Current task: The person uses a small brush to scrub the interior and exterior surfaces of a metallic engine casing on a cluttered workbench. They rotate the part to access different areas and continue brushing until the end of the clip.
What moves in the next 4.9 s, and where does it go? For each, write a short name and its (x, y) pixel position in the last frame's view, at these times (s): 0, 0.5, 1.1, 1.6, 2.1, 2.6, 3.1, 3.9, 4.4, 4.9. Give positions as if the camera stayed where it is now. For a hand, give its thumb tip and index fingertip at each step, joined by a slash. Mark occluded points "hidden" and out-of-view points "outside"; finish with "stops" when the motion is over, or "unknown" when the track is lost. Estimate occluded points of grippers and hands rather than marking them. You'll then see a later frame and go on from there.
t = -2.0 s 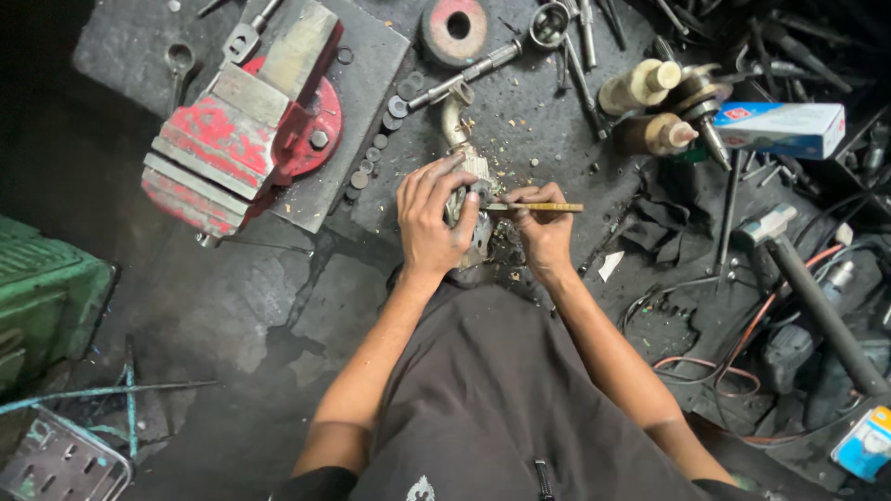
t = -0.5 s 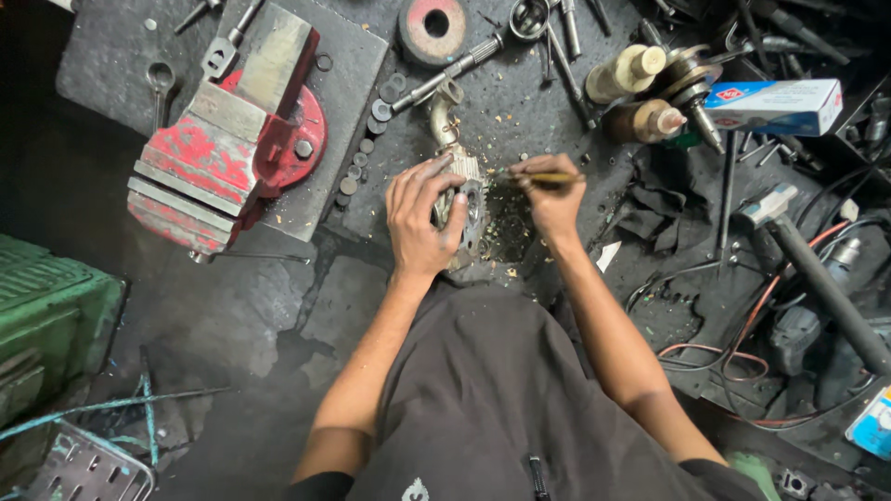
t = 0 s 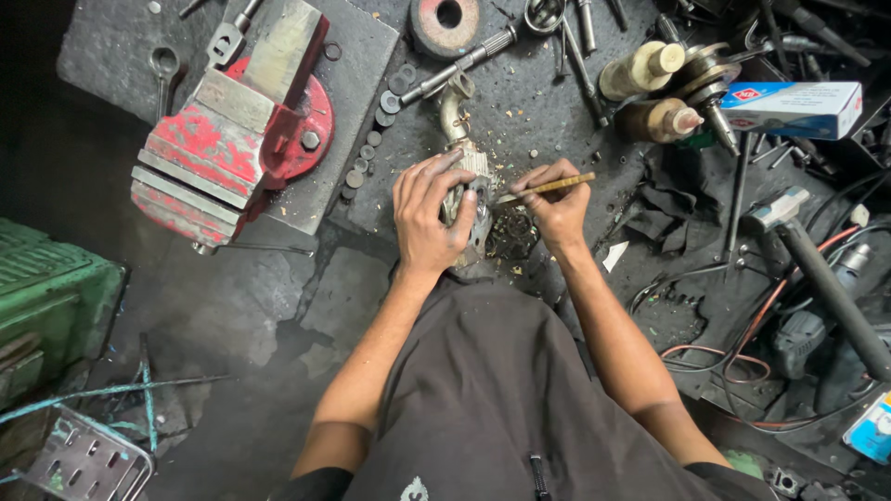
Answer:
metal engine casing with curved pipe: (468, 206) (468, 204) (469, 206) (470, 205) (471, 207) (468, 201) (451, 215) (458, 215) (446, 192) (445, 153)
small brush tool with yellowish handle: (546, 186) (535, 176) (537, 192) (542, 194) (550, 191) (553, 214) (615, 247) (633, 212) (590, 244) (593, 229)
left hand: (470, 194)/(467, 177) (467, 190)/(464, 172) (469, 193)/(466, 177) (470, 189)/(466, 175) (470, 191)/(466, 177) (462, 186)/(455, 160) (459, 113)/(450, 112) (394, 241)/(385, 202) (428, 227)/(414, 192) (437, 187)/(410, 142)
right hand: (522, 190)/(538, 186) (510, 180)/(524, 174) (514, 194)/(525, 189) (519, 191)/(533, 189) (534, 193)/(543, 191) (545, 226)/(545, 215) (595, 238)/(595, 229) (671, 262)/(642, 188) (650, 274)/(612, 206) (591, 234)/(585, 205)

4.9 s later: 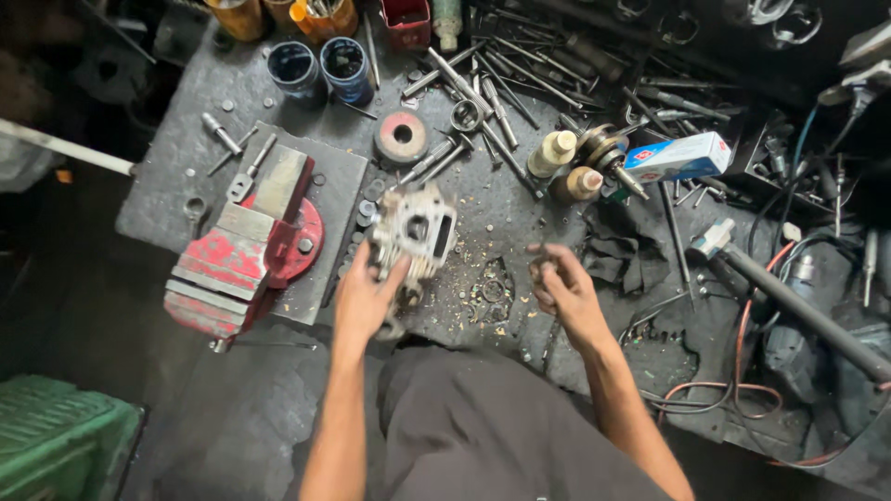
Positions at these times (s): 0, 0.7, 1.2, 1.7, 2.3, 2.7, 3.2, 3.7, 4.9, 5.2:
metal engine casing with curved pipe: (415, 234) (403, 264) (403, 262) (403, 261) (402, 264) (400, 267) (402, 265) (399, 260) (406, 267) (410, 272)
small brush tool with yellowish handle: (544, 267) (473, 278) (465, 274) (455, 274) (452, 276) (452, 275) (453, 269) (452, 267) (458, 278) (461, 272)
left hand: (410, 258)/(386, 231) (427, 293)/(389, 255) (427, 295)/(389, 255) (426, 294)/(387, 253) (425, 294)/(383, 254) (423, 293)/(377, 256) (427, 293)/(382, 257) (426, 289)/(378, 253) (430, 298)/(385, 258) (430, 302)/(386, 264)
right hand: (542, 271)/(533, 251) (457, 279)/(459, 274) (452, 286)/(455, 279) (455, 284)/(451, 268) (457, 283)/(451, 269) (447, 282)/(451, 274) (464, 278)/(461, 259) (448, 276)/(455, 267) (438, 290)/(443, 285) (446, 281)/(452, 272)

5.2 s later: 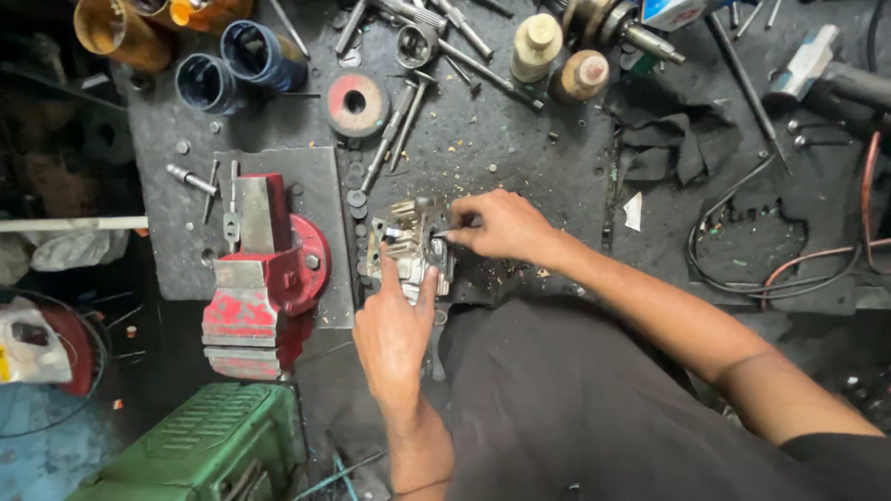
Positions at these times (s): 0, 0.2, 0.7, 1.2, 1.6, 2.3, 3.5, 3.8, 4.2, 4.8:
metal engine casing with curved pipe: (409, 242) (409, 244) (405, 243) (405, 242) (400, 236) (398, 239) (396, 236) (399, 235) (399, 240) (440, 249)
small brush tool with yellowish handle: (466, 223) (466, 227) (467, 229) (459, 232) (445, 236) (459, 223) (446, 232) (454, 243) (457, 248) (527, 230)
right hand: (452, 238)/(458, 225) (456, 241)/(461, 231) (455, 255)/(462, 244) (458, 247)/(451, 236) (457, 248)/(454, 237) (449, 244)/(450, 232) (454, 241)/(450, 228) (456, 251)/(446, 238) (451, 253)/(451, 243) (526, 243)/(518, 221)

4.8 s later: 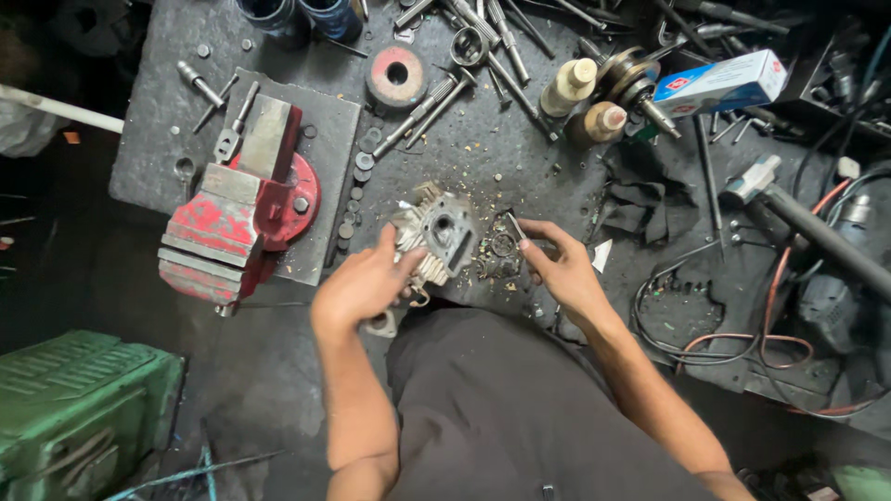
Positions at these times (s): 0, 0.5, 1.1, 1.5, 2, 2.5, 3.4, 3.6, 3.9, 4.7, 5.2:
metal engine casing with curved pipe: (436, 234) (467, 239) (455, 244) (456, 241) (445, 236) (436, 239) (438, 240) (449, 232) (452, 238) (414, 230) (414, 231)
small brush tool with yellowish handle: (523, 235) (485, 262) (475, 278) (462, 267) (471, 240) (451, 222) (460, 218) (452, 172) (497, 193) (474, 250) (459, 247)
left hand: (415, 256)/(381, 228) (487, 304)/(480, 283) (466, 296)/(434, 268) (463, 293)/(437, 259) (402, 251)/(396, 235) (395, 251)/(386, 241) (398, 252)/(388, 234) (413, 262)/(399, 244) (431, 281)/(424, 243) (431, 261)/(399, 226) (428, 257)/(396, 225)
right hand: (521, 246)/(516, 226) (488, 275)/(495, 268) (467, 285)/(469, 280) (467, 277)/(470, 270) (470, 256)/(466, 237) (452, 248)/(446, 237) (460, 242)/(449, 230) (442, 181)/(432, 166) (484, 216)/(472, 183) (467, 260)/(466, 247) (463, 256)/(461, 242)

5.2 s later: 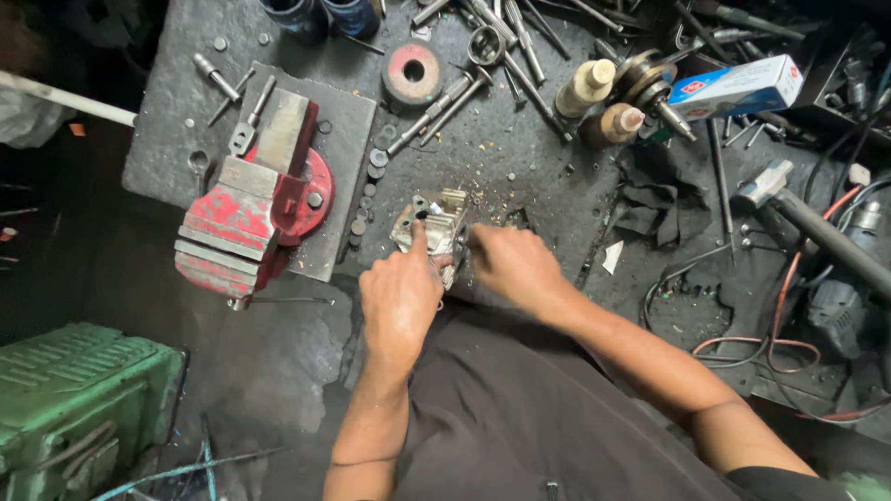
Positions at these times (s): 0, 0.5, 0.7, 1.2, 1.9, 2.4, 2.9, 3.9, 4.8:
small brush tool with yellowish handle: (476, 246) (498, 238) (497, 234) (494, 234) (491, 238) (471, 227) (474, 205) (467, 231) (462, 214)
left hand: (445, 255)/(413, 221) (450, 247)/(419, 213) (453, 245)/(420, 210) (451, 243)/(420, 218) (451, 238)/(422, 223) (449, 228)/(418, 226) (440, 206)/(419, 204) (440, 203)/(420, 203) (448, 216)/(419, 218)
right hand: (480, 255)/(478, 241) (486, 245)/(490, 239) (491, 244)/(490, 233) (495, 242)/(493, 233) (481, 245)/(486, 235) (477, 227)/(477, 222) (486, 219)/(481, 208) (490, 251)/(480, 236) (480, 243)/(475, 210)

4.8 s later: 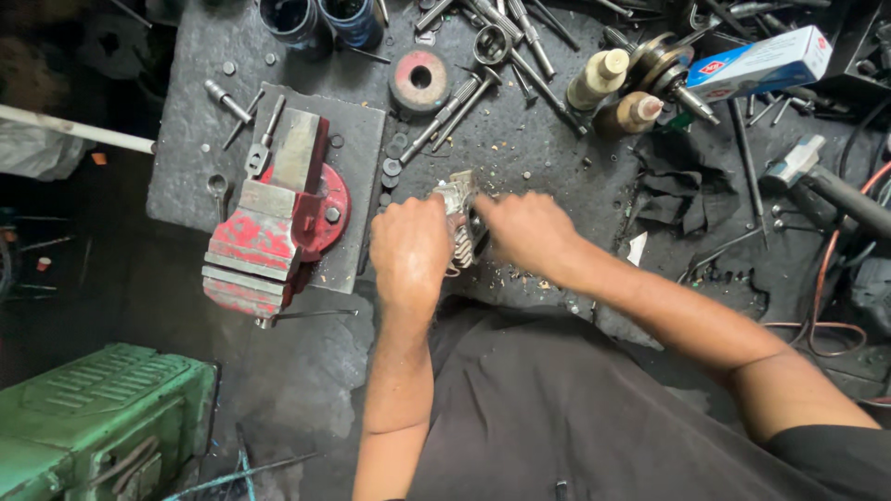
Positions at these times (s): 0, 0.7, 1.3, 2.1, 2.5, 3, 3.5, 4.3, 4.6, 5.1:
metal engine casing with curved pipe: (458, 217) (460, 221) (456, 230) (458, 238) (466, 240) (469, 236) (478, 235) (498, 243) (519, 240) (495, 214)
small brush tool with yellowish handle: (477, 212) (494, 218) (497, 222) (484, 245) (515, 233) (510, 245) (530, 266) (619, 229) (699, 204) (649, 226)
left hand: (463, 215)/(435, 219) (464, 224)/(436, 230) (467, 244)/(439, 230) (476, 268)/(450, 250) (477, 268)/(450, 249) (482, 266)/(454, 245) (492, 266)/(458, 247) (564, 286)/(545, 255) (542, 279)/(540, 264) (485, 187)/(472, 184)
right hand: (498, 240)/(491, 207) (495, 232)/(495, 220) (498, 240)/(498, 229) (508, 259)/(487, 242) (511, 243)/(512, 226) (534, 254)/(506, 237) (530, 277)/(516, 260) (640, 216)/(616, 188) (698, 198)/(666, 193) (620, 216)/(603, 208)

